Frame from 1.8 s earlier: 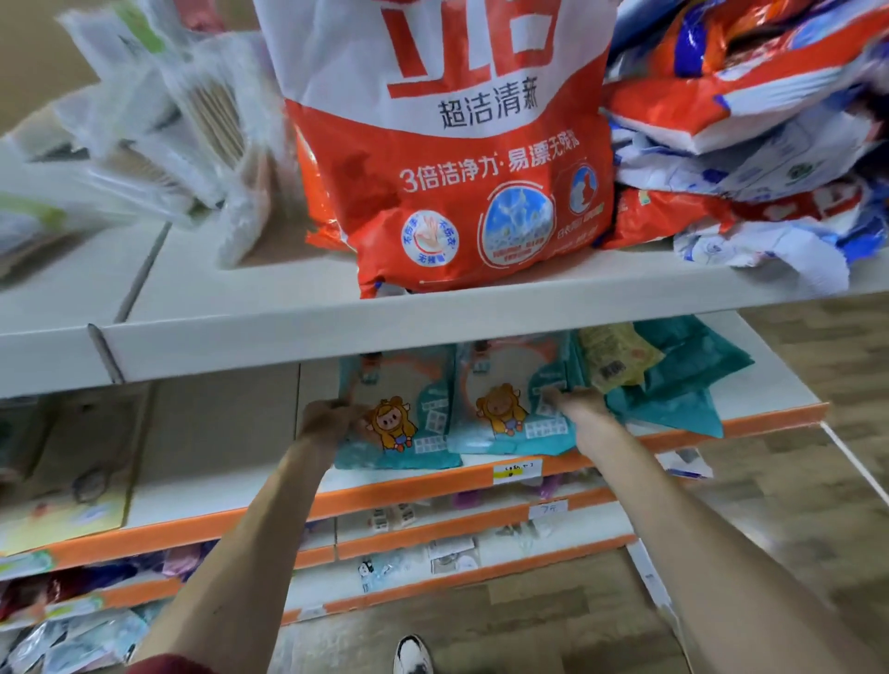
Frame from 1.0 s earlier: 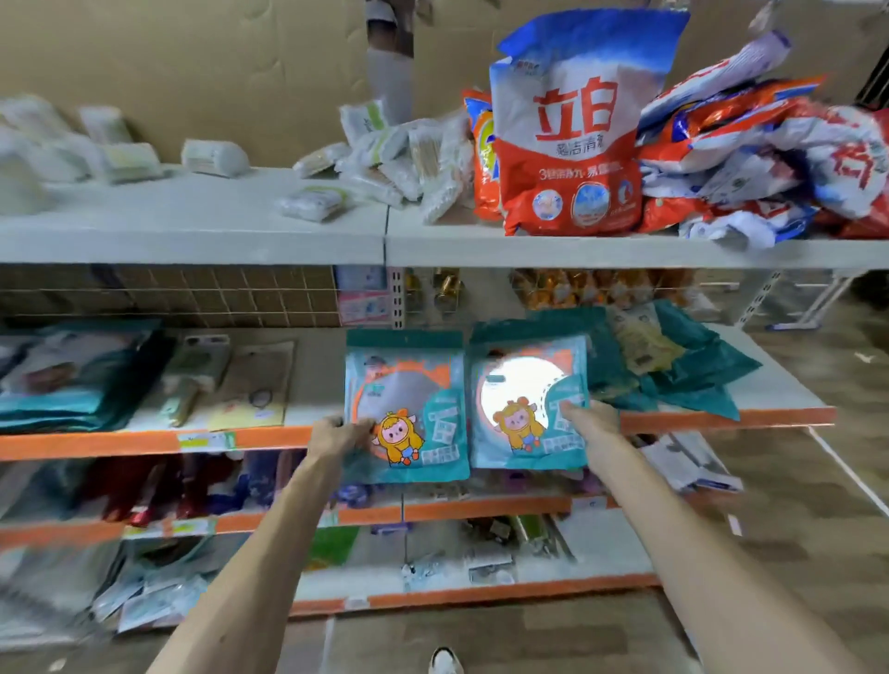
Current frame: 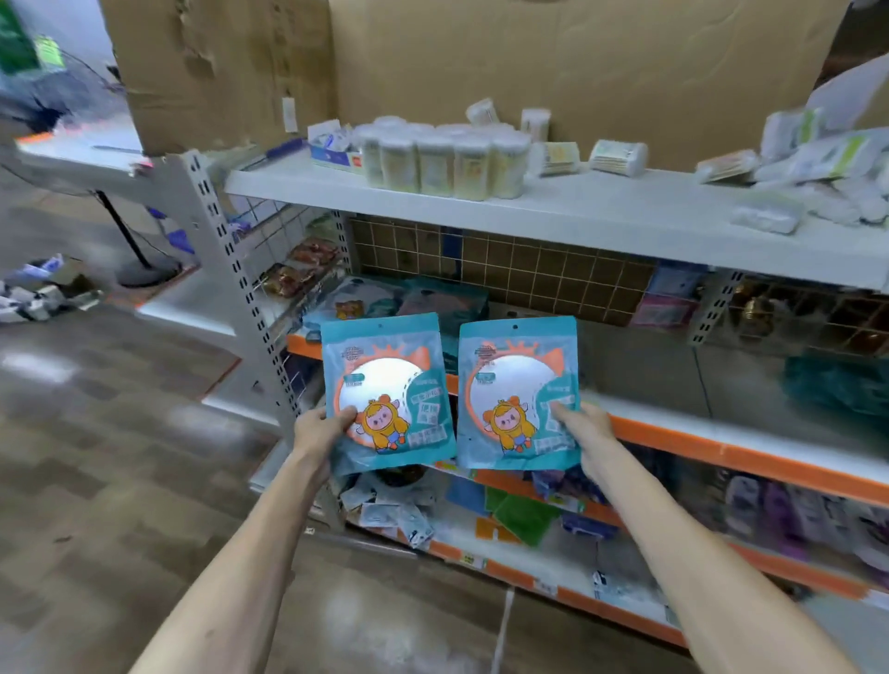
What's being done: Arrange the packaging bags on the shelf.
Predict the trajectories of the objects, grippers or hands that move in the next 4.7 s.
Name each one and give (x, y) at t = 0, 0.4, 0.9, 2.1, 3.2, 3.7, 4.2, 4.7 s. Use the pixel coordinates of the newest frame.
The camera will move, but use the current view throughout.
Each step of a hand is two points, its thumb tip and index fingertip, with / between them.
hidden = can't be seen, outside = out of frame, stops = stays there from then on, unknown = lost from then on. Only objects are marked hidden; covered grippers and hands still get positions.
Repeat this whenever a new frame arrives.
teal packaged mirror with orange rim: (388, 392) (348, 362) (353, 300) (360, 309) hidden hidden hidden hidden
teal packaged mirror with orange rim: (518, 393) (468, 355) (448, 302) (426, 315) (428, 309) hidden hidden hidden
left hand: (356, 414)/(355, 419) (319, 380)/(318, 387) (324, 307)/(318, 310) (331, 309)/(324, 295) (631, 445)/(688, 408) outside outside outside
right hand: (550, 408)/(551, 406) (502, 366)/(501, 364) (471, 313)/(478, 315) (455, 324)/(474, 329) (700, 501)/(781, 476) outside outside outside

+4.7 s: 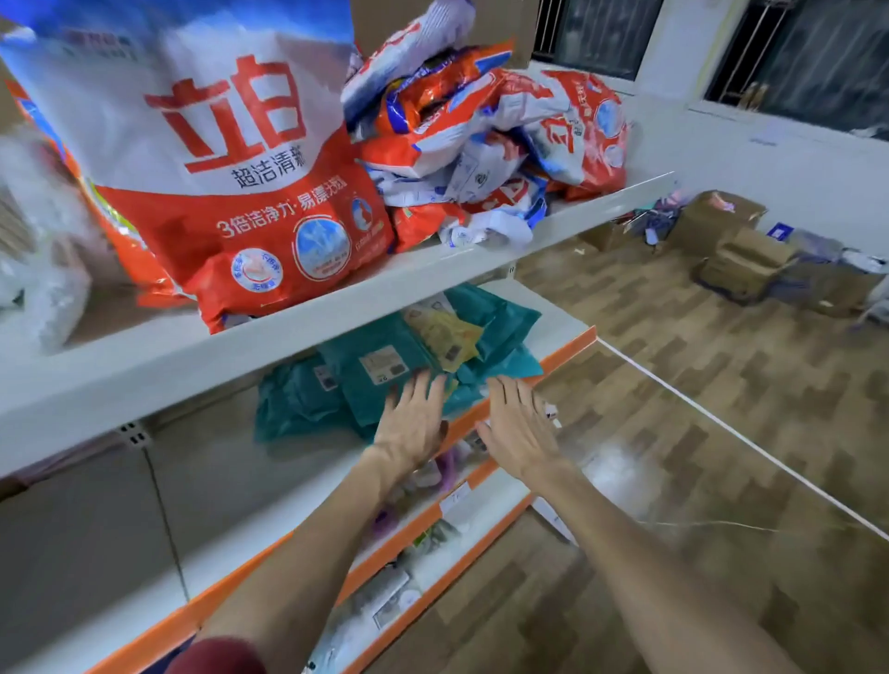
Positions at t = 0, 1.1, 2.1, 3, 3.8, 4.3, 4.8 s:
teal packaged mirror with yellow rim: (378, 364) (378, 364) (341, 407) (326, 429) (330, 455) (341, 454) (263, 475)
white and yellow hand mirror pack: (444, 332) (444, 332) (444, 332) (428, 339) (400, 391) (408, 406) (379, 393)
left hand: (443, 419)/(441, 371) (397, 432)/(399, 403) (374, 441)/(371, 443) (323, 442)/(308, 458) (335, 461)/(323, 472) (354, 455)/(339, 461) (269, 495)/(258, 512)
right hand: (480, 422)/(493, 381) (473, 376)/(480, 350) (465, 368)/(465, 351) (431, 320)/(426, 315) (404, 396)/(414, 387) (403, 381)/(414, 383) (378, 372)/(378, 366)

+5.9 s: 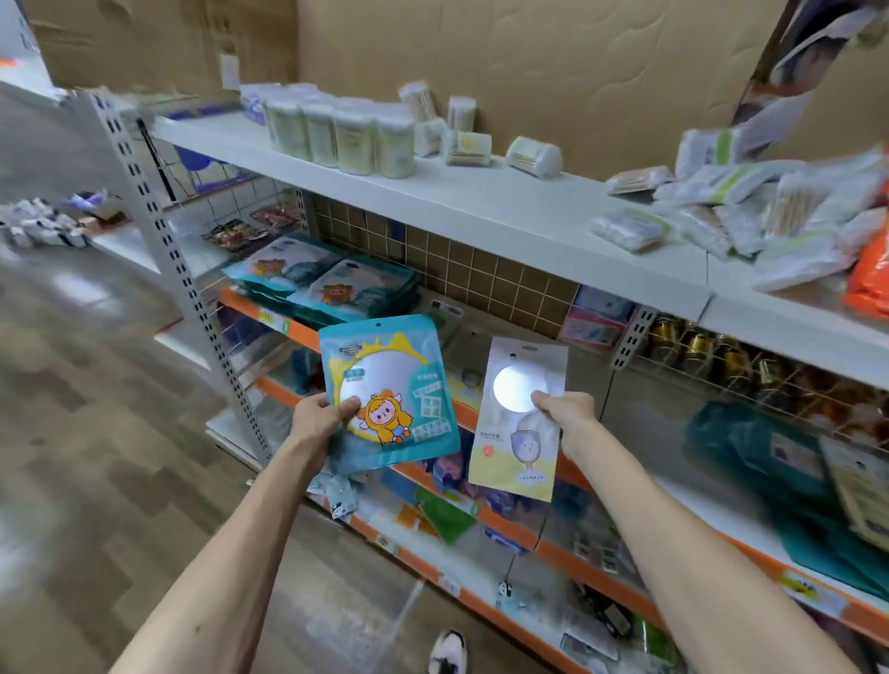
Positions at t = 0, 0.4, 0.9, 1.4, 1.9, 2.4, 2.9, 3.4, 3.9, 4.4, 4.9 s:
teal packaged mirror with yellow rim: (389, 392) (383, 335) (401, 301) (403, 308) (398, 301) (397, 303) (337, 323) (261, 282) (274, 253) stops
white and yellow hand mirror pack: (518, 418) (487, 365) (480, 337) (469, 354) (469, 363) stops
left hand: (359, 403)/(355, 408) (355, 345)/(352, 350) (381, 301)/(371, 305) (389, 297)/(387, 301) (385, 288)/(386, 290) (385, 299)/(384, 301) (326, 320)/(325, 325) (258, 281)/(253, 281) (266, 249)/(267, 246) (263, 252)/(259, 229) (369, 303)/(396, 268)
right hand: (530, 396)/(550, 401) (494, 348)/(509, 359) (497, 314)/(503, 323) (483, 332)/(493, 350) (480, 352)/(493, 363) (467, 328)/(485, 325) (422, 371)/(438, 369) (368, 324)/(386, 321) (373, 297)/(388, 308) (375, 296)/(386, 301) (393, 314)/(427, 293)

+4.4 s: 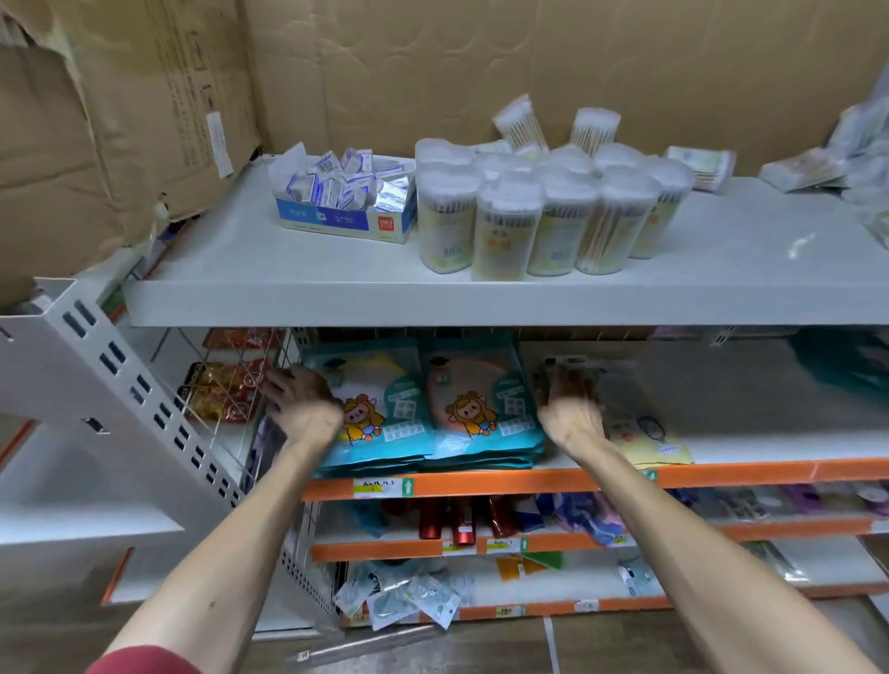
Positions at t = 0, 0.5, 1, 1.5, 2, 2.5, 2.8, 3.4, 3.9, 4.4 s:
left hand: (325, 405)/(292, 373) (613, 422)/(621, 362) (882, 535)/outside outside outside outside outside outside outside outside
right hand: (549, 397)/(554, 396) (667, 425)/(691, 380) outside outside outside outside outside outside outside outside

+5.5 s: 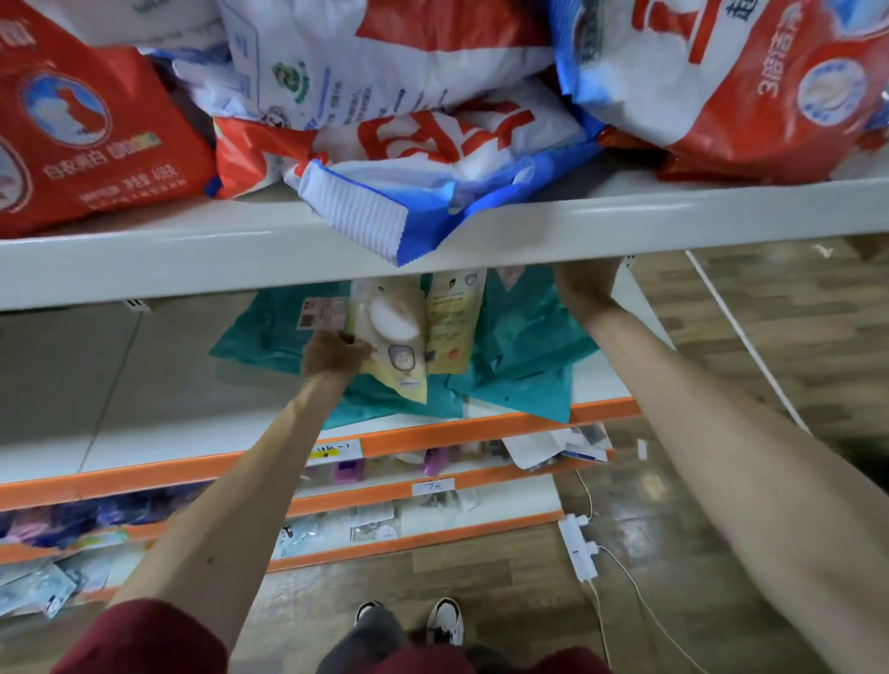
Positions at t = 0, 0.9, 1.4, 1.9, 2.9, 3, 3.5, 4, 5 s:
white and yellow hand mirror pack: (392, 338) (358, 367) (362, 368) (245, 371) outside outside outside outside hidden
teal packaged mirror with orange rim: (525, 341) (455, 344) (451, 329) (381, 345) (19, 432) (26, 421) (45, 378) (95, 382) outside
left hand: (367, 345)/(365, 354) (354, 360)/(341, 371) (352, 357)/(347, 368) (216, 355)/(218, 367) outside outside outside outside outside
right hand: (553, 227)/(558, 224) (512, 335)/(542, 366) (472, 338)/(510, 321) (399, 277)/(414, 276) outside outside outside outside/(2, 336) outside

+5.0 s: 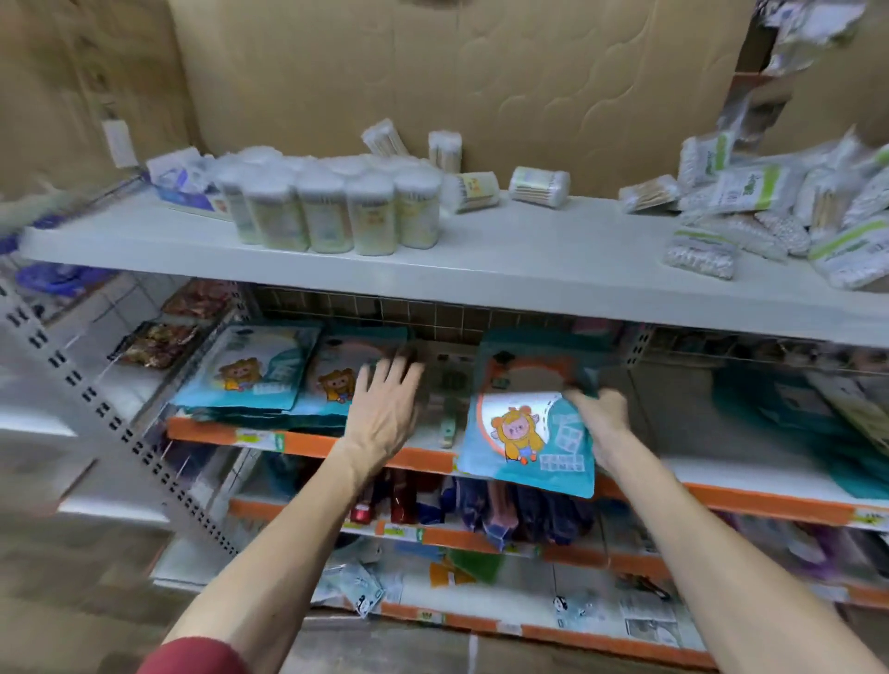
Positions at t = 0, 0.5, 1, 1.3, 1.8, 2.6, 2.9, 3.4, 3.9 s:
teal packaged mirror with orange rim: (533, 413) (488, 408) (426, 398) (405, 390) (406, 391) (363, 377) (363, 377) hidden hidden
left hand: (413, 406)/(415, 369) (340, 414)/(343, 371) (269, 404)/(274, 367) (246, 369)/(258, 334) (258, 363)/(270, 325) (578, 451)/(610, 411) (725, 533)/(767, 495) outside outside
right hand: (556, 397)/(567, 401) (503, 386)/(515, 395) (418, 370)/(428, 382) (385, 343)/(399, 358) (382, 350)/(400, 354) (651, 486)/(663, 452) (877, 627)/(883, 589) outside outside

